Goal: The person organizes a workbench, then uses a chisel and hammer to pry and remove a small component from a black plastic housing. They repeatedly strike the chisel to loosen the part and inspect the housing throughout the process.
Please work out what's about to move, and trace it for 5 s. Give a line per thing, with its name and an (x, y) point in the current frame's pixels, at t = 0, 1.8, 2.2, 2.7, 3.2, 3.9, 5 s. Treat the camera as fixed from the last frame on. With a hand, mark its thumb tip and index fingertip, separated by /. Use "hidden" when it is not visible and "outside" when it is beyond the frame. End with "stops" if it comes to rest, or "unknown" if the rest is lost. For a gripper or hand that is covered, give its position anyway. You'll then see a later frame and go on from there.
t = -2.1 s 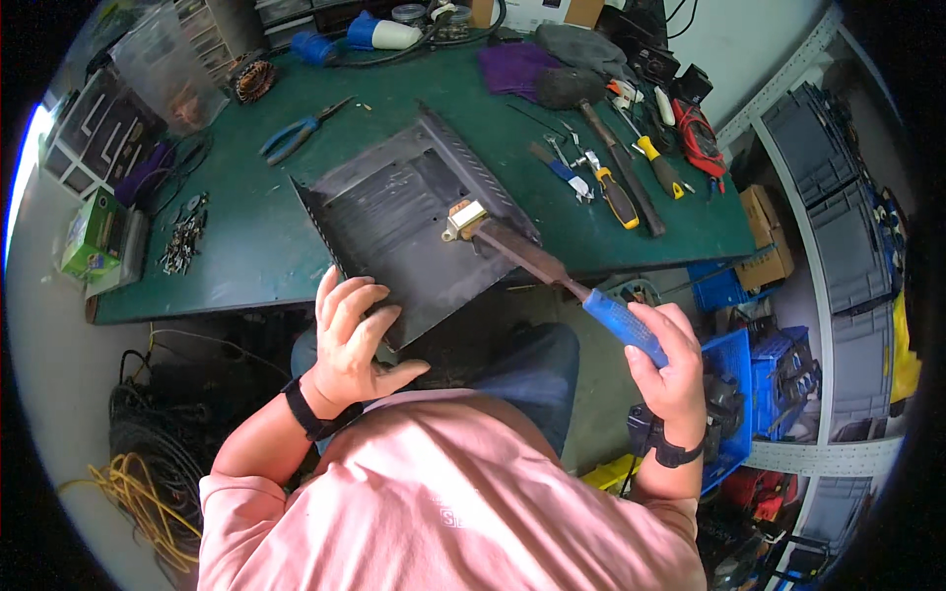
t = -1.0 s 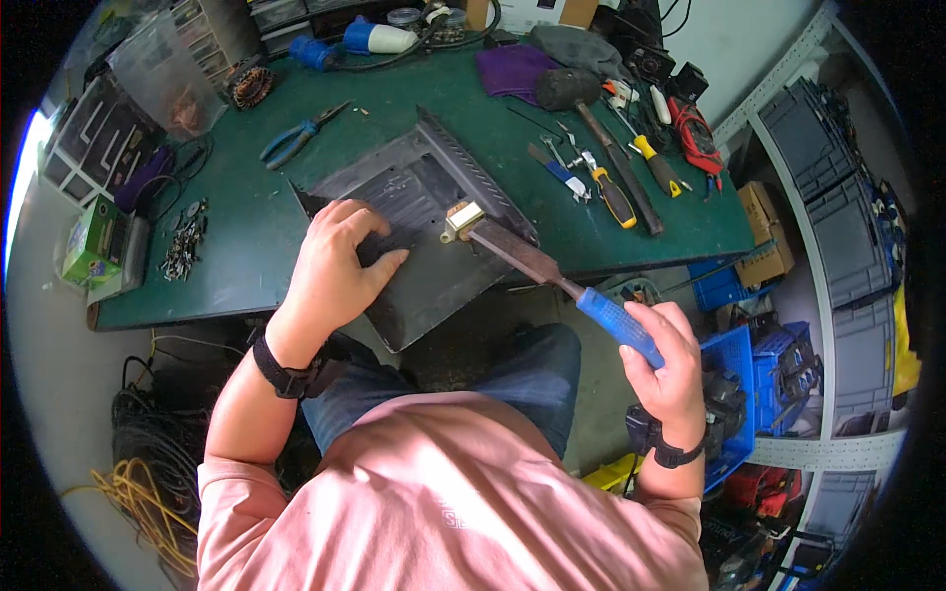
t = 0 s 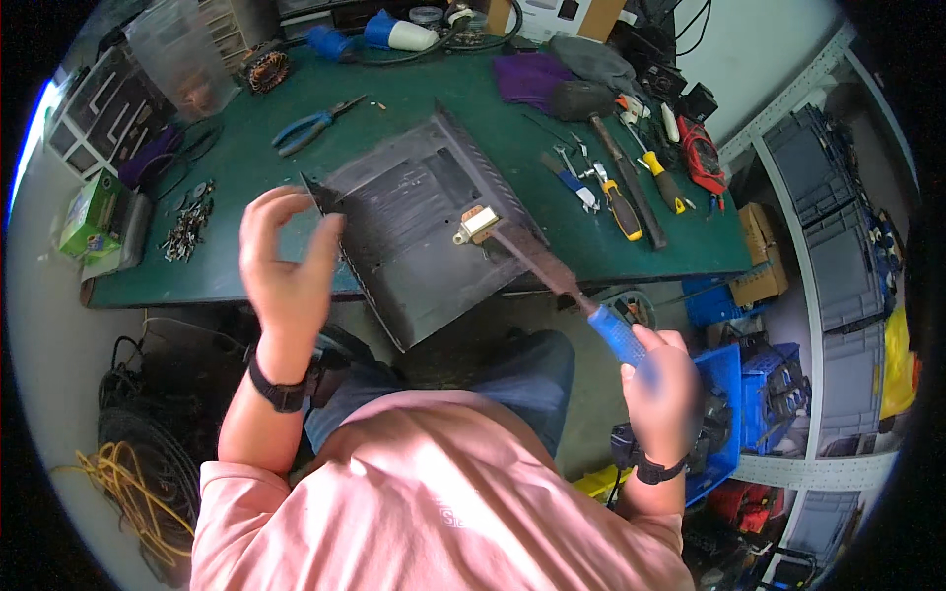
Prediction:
black plastic housing: (424, 226) (399, 104) (404, 105) (403, 104) (392, 106) (392, 111) (384, 94)
blue-handled chisel: (582, 301) (567, 96) (521, 90) (496, 81) (455, 59) (473, 52) (460, 67)
left hand: (331, 217)/(307, 206) (300, 140)/(291, 96) (304, 141)/(296, 96) (306, 144)/(298, 95) (301, 134)/(280, 84) (501, 51)/(473, 6) (480, 59)/(466, 31)
right hand: (625, 363)/(639, 328) (663, 68)/(674, 74) (569, 24)/(599, 33) (514, 8)/(550, 6) outside outside (626, 197)/(631, 182)

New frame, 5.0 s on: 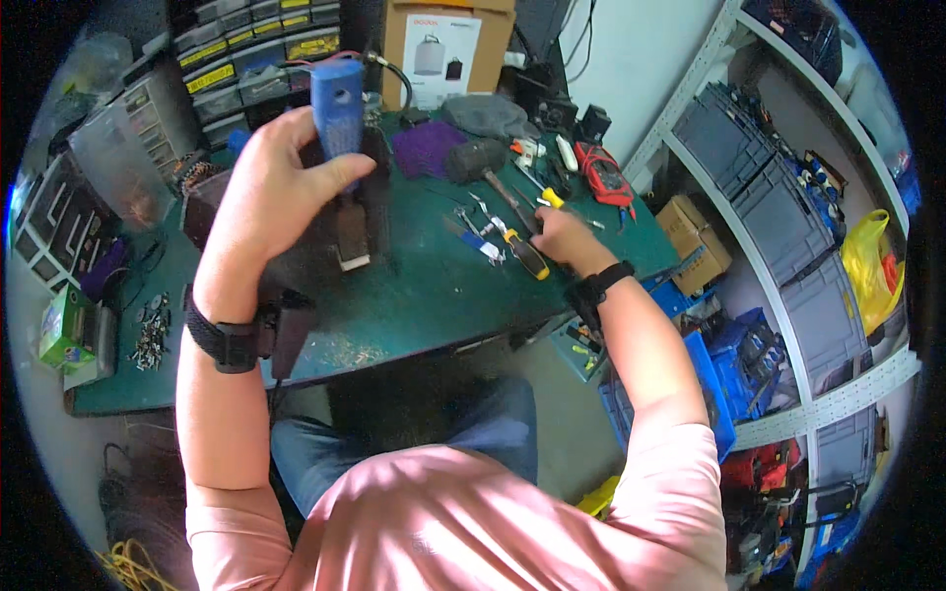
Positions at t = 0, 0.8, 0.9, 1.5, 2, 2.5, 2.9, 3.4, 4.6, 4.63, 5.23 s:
black rubber mallet: (511, 198) (602, 12) (554, 17) (468, 49) outside outside outside outside (520, 47) (556, 10) outside
left hand: (358, 168)/(347, 141) (371, 158)/(342, 139) (370, 160)/(341, 141) (367, 172)/(350, 144) (360, 158)/(346, 143) (365, 172)/(347, 151) (360, 179)/(353, 144) (364, 202)/(363, 148) (367, 197)/(367, 152) (368, 196)/(368, 150) (367, 199)/(360, 163)
right hand: (537, 238)/(541, 222) (669, 89)/(651, 123) (639, 82)/(628, 118) (589, 74)/(594, 98) (667, 7)/(644, 46) (652, 18)/(629, 53) (635, 34)/(614, 71) (651, 83)/(631, 101) (674, 137)/(654, 146) (664, 140)/(643, 154) (720, 109)/(691, 120)

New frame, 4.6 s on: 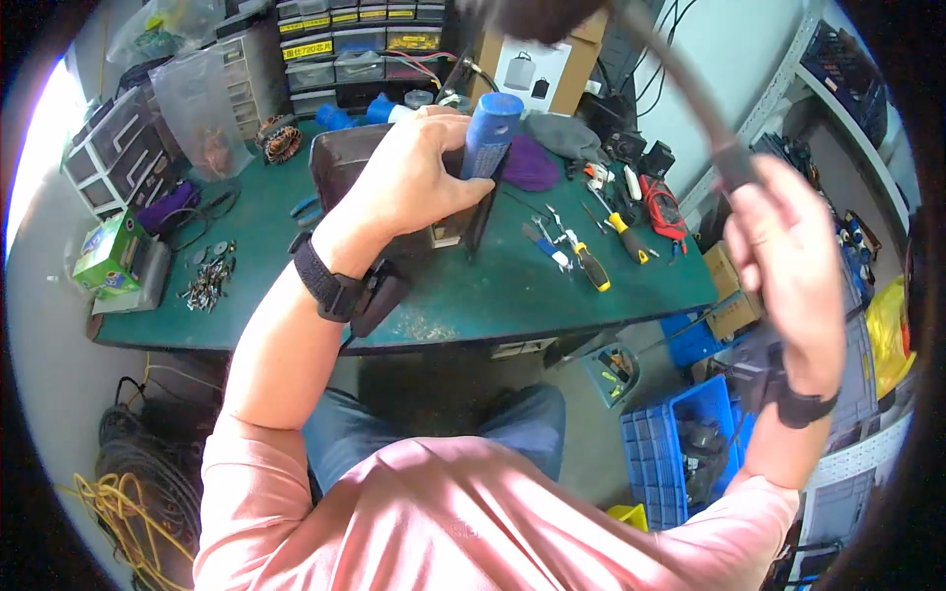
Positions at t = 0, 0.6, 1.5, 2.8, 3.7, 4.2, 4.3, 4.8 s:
blue-handled chisel: (476, 173) (474, 174) (474, 175) (466, 183) (467, 187) (467, 197) (463, 193) (463, 181)
black rubber mallet: (686, 80) (745, 64) (696, 82) (683, 98) (656, 107) (644, 129) (636, 140) (743, 81)
left hand: (481, 183)/(487, 144) (482, 185)/(478, 154) (482, 187)/(474, 156) (467, 199)/(470, 164) (469, 203)/(475, 165) (467, 207)/(486, 150) (464, 204)/(487, 139) (469, 192)/(487, 125)
right hand: (734, 178)/(715, 186) (772, 161)/(751, 166) (728, 177)/(713, 193) (723, 198)/(698, 210) (708, 215)/(686, 215) (702, 235)/(683, 232) (694, 245)/(678, 241) (760, 218)/(744, 198)

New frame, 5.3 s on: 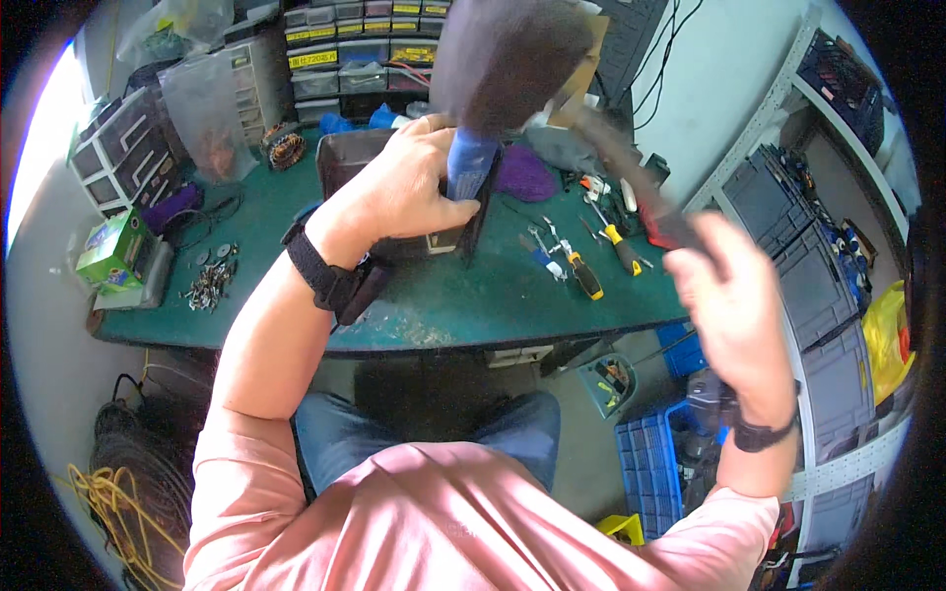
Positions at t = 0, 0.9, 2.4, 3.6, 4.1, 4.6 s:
blue-handled chisel: (461, 189) (461, 189) (454, 174) (441, 180) stops
black rubber mallet: (613, 151) (724, 92) (710, 110) (637, 129) (666, 45) (676, 53)
left hand: (465, 201)/(481, 140) (465, 205)/(481, 148) (463, 196)/(471, 144) (449, 189)/(449, 151) (452, 184)/(444, 154) (445, 189)/(445, 150)
right hand: (677, 257)/(684, 240) (749, 215)/(734, 200) (732, 224)/(707, 224) (684, 227)/(671, 223) (718, 130)/(699, 126) (702, 125)/(694, 132)

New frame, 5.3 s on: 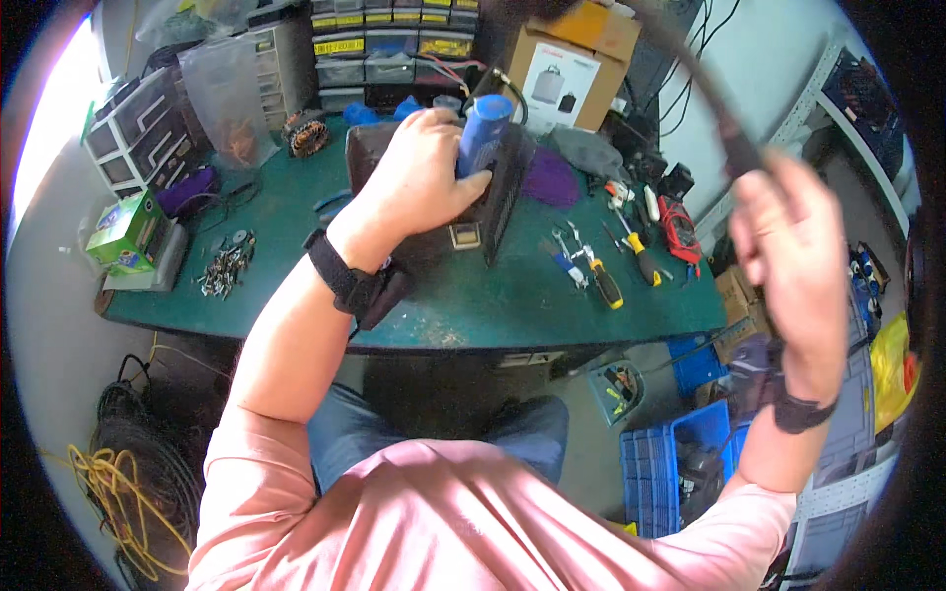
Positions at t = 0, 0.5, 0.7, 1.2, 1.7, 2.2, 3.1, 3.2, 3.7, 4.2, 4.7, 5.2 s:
blue-handled chisel: (470, 165) (470, 167) (464, 165) (464, 166) (457, 164) (459, 167) (457, 167) (458, 168) (448, 161) (457, 168) stops
black rubber mallet: (702, 81) (737, 81) (740, 71) (711, 76) (700, 104) (681, 103) (617, 98) (629, 89) (745, 41) (703, 83) (670, 73) (617, 131)
left hand: (483, 178)/(466, 154) (475, 176)/(477, 138) (470, 175)/(467, 141) (477, 175)/(467, 150) (477, 163)/(455, 154) (476, 162)/(458, 155) (471, 162)/(459, 147) (471, 161)/(459, 147) (466, 159)/(450, 149) stops
right hand: (737, 174)/(726, 187) (754, 173)/(740, 176) (765, 157)/(742, 155) (759, 187)/(738, 200) (744, 210)/(729, 224) (732, 219)/(716, 207) (695, 181)/(687, 187) (706, 174)/(697, 179) (757, 131)/(739, 128) (733, 155)/(719, 159) (717, 165)/(705, 179) (676, 183)/(674, 197)

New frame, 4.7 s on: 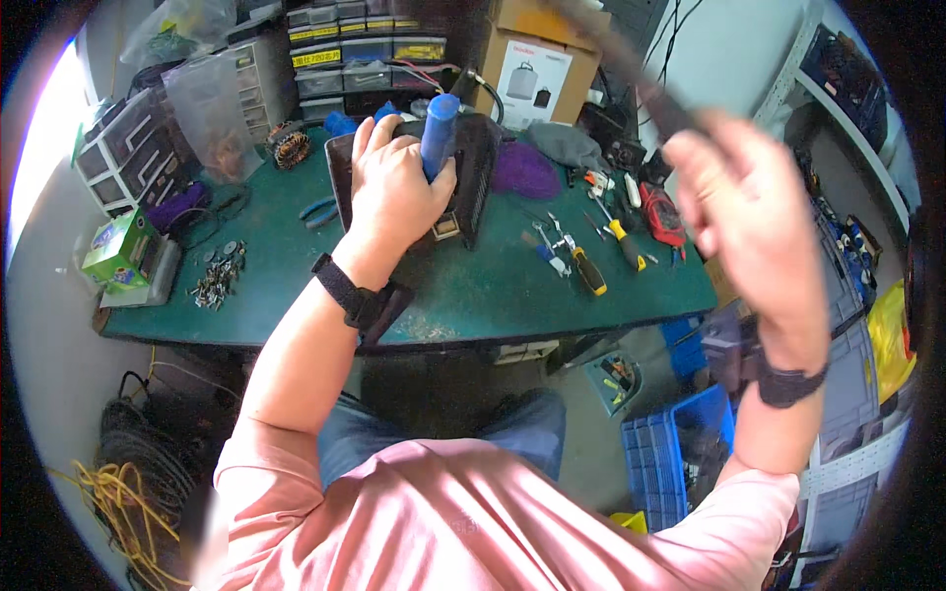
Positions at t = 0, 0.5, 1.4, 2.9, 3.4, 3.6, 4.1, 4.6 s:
blue-handled chisel: (432, 167) (430, 164) (415, 162) (413, 169) (414, 179) (408, 186) (458, 177) (465, 160)
black rubber mallet: (613, 52) (569, 114) (702, 74) (603, 229) (595, 226) (595, 226) hidden hidden
left hand: (443, 161)/(425, 147) (442, 161)/(424, 149) (435, 161)/(417, 148) (436, 172)/(417, 155) (435, 189)/(420, 160) (430, 201)/(422, 160) (435, 207)/(428, 136) (417, 198)/(424, 137)
right hand: (667, 134)/(662, 151) (631, 157)/(634, 173) (717, 153)/(702, 176) (629, 265)/(640, 251) (591, 212)/(596, 200) (439, 196)/(442, 154) (444, 115)/(462, 111) (451, 118)/(477, 109)

